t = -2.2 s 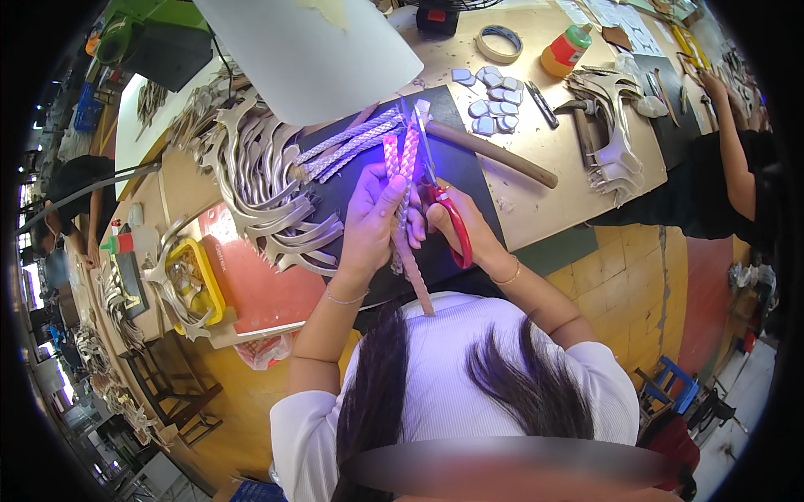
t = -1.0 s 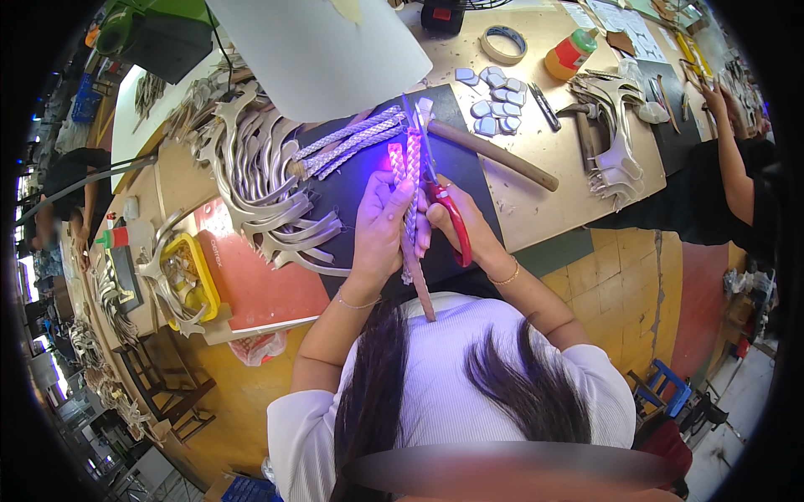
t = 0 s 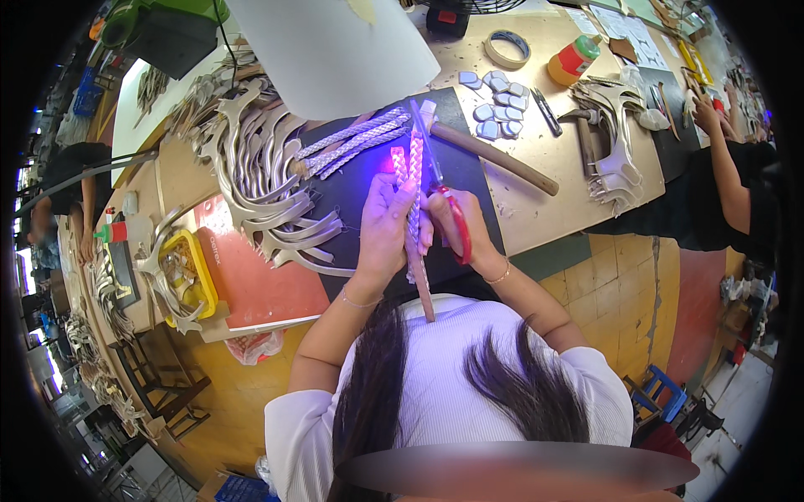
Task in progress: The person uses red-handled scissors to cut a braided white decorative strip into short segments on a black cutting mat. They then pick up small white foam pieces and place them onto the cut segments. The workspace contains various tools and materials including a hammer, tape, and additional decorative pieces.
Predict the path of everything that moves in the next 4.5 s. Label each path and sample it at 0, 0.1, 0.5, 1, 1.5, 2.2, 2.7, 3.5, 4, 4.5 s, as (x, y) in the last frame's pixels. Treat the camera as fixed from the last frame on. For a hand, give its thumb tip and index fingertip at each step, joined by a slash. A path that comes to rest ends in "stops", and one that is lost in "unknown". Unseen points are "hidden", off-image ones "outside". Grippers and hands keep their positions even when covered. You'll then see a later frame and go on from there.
red-handled scissors: (442, 192) (444, 190) (466, 217) (465, 228) (466, 232) (465, 234) (464, 237) (482, 214) (462, 220) (461, 221)
small bunch of braided white strips: (412, 205) (410, 204) (345, 190) (341, 195) (340, 192) (340, 195) (341, 195) (324, 147) (360, 172) (367, 178)
left hand: (406, 180)/(406, 183) (404, 182)/(403, 184) (366, 182)/(354, 179) (363, 197)/(357, 189) (362, 197)/(343, 192) (365, 203)/(356, 194) (363, 200)/(357, 194) (343, 117)/(337, 105) (376, 181)/(383, 167) (382, 186)/(391, 176)
right hand: (426, 197)/(427, 217) (431, 198)/(431, 211) (460, 238)/(457, 237) (475, 261)/(466, 245) (465, 269)/(465, 243) (462, 270)/(463, 250) (455, 273)/(481, 252) (476, 230)/(485, 240) (454, 251)/(459, 233) (456, 254)/(462, 240)

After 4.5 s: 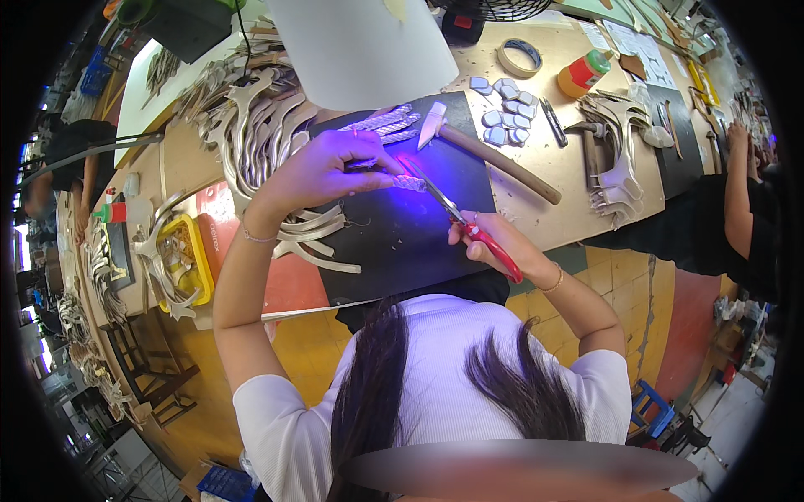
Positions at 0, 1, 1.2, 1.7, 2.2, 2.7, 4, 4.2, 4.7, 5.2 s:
red-handled scissors: (464, 223) (447, 193) (448, 190) (450, 191) (443, 193) (447, 197) (477, 236) (473, 235) (471, 238) (478, 223)
small bunch of braided white strips: (374, 174) (413, 193) (421, 194) (423, 199) (418, 202) (418, 204) (386, 183) (385, 182) (385, 184) (369, 169)
left hand: (389, 183)/(399, 174) (411, 146)/(415, 142) (418, 154)/(418, 149) (421, 156)/(421, 151) (414, 155)/(418, 154) (414, 157)/(417, 155) (377, 181)/(384, 174) (372, 179)/(381, 179) (364, 177)/(375, 177) (364, 166)/(368, 160)
right hand: (458, 255)/(463, 243) (442, 209)/(427, 201) (440, 208)/(429, 196) (440, 203)/(439, 208) (440, 208)/(434, 213) (453, 206)/(435, 219) (472, 272)/(488, 251) (469, 270)/(484, 249) (456, 269)/(490, 255) (461, 245)/(488, 244)

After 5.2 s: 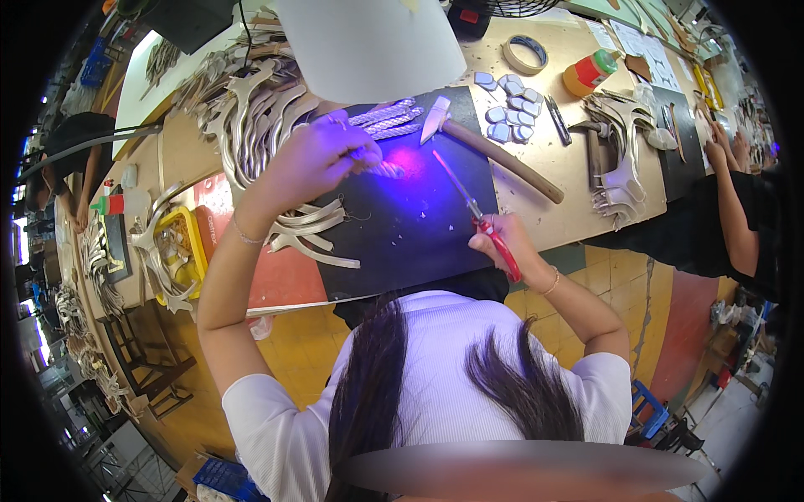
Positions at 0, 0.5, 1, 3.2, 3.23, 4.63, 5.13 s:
red-handled scissors: (480, 220) (494, 219) (454, 196) (461, 238) (461, 238) (577, 204) (571, 205)
small bunch of braided white strips: (371, 163) (361, 129) hidden hidden hidden hidden hidden
single braided white strip: hidden hidden (383, 175) (377, 184) (377, 184) (362, 145) (367, 165)
left hand: (365, 160)/(369, 154) (366, 118)/(359, 92) (401, 139)/(396, 123) (394, 195)/(377, 161) (394, 195)/(377, 161) (383, 151)/(378, 140) (330, 132)/(316, 99)
right hand: (462, 242)/(489, 242) (482, 233)/(490, 243) (422, 222)/(434, 202) (458, 274)/(468, 254) (456, 274)/(468, 253) (576, 214)/(591, 214) (551, 192)/(563, 184)

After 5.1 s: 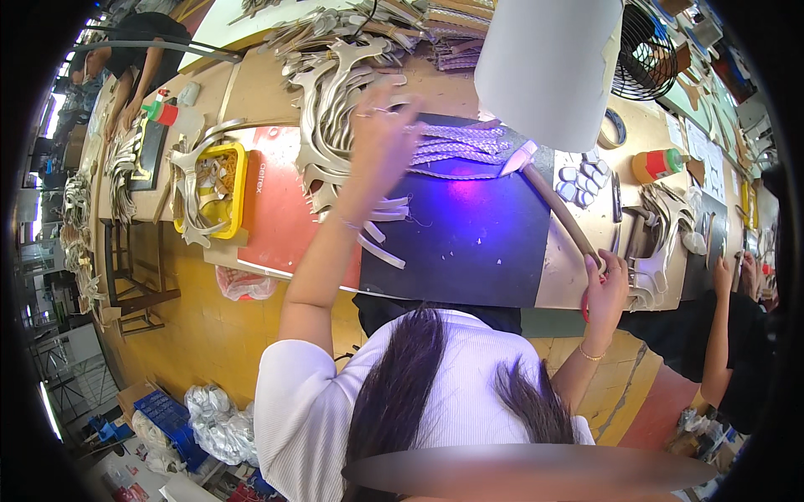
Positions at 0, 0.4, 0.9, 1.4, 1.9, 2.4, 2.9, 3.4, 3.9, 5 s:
single braided white strip: (448, 177) (448, 177) (442, 175) (444, 179) (489, 198) (500, 259) (436, 267) (510, 260) (470, 264) (478, 233)
branched metallic leather sandal upper: (325, 159) (325, 159) (323, 168) (315, 155) (301, 150) (344, 210) (343, 232) (409, 248) (404, 242) (405, 241)
left hand: (420, 131)/(420, 96) (354, 171)/(359, 152) (333, 164)/(344, 149) (299, 125)/(306, 111) (301, 139)/(290, 108) (330, 201)/(321, 173) (312, 224)/(306, 187) (395, 234)/(391, 209) (456, 243)/(464, 228) (479, 235)/(485, 218)
right hand: (591, 259)/(601, 255) (553, 237)/(561, 226) (495, 185)/(489, 170) (498, 187)/(497, 179) (525, 214)/(528, 204) (530, 223)/(534, 201) (455, 227)/(445, 223) (550, 245)/(545, 237) (497, 229)/(504, 215) (502, 239)/(505, 219)

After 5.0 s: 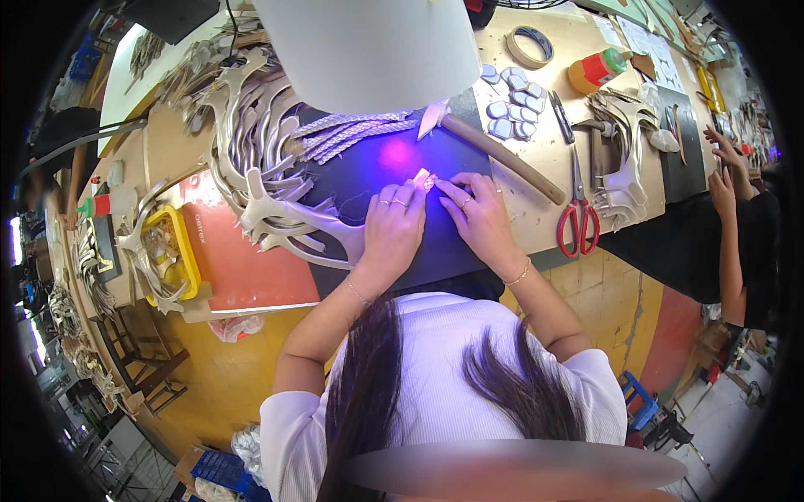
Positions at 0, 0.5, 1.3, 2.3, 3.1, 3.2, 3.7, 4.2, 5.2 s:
small white foam piece: (487, 72) (487, 72) (487, 72) (487, 72) (487, 72) (484, 70) (494, 68) (435, 178) (428, 178)
right hand: (447, 203)/(442, 181) (442, 203)/(438, 177) (444, 203)/(435, 177) (448, 208)/(434, 182) (484, 73)/(489, 65) (484, 72)/(487, 60) (485, 79)/(493, 79) (441, 185)/(441, 175) (431, 178)/(432, 168)

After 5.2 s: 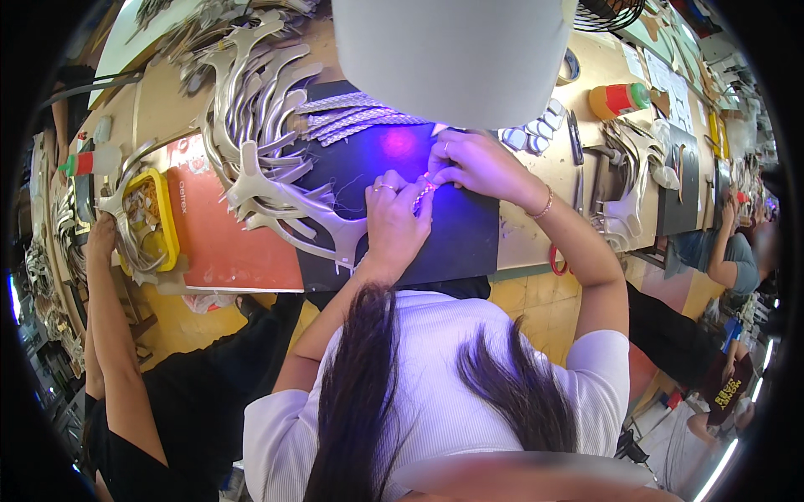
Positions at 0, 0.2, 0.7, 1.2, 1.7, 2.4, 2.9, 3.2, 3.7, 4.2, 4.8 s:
wooden-handled hammer: (443, 129) (443, 129) (443, 129) (443, 129) (497, 154) (495, 224) (524, 238) (524, 241) (526, 245) (520, 244) (505, 243)
right hand: (437, 177)/(439, 167) (434, 178)/(437, 164) (436, 180)/(437, 170) (437, 180)/(435, 170) (479, 146)/(471, 114) (469, 209)/(468, 173) (455, 214)/(451, 182) (455, 211)/(452, 178) (459, 209)/(459, 170) stops

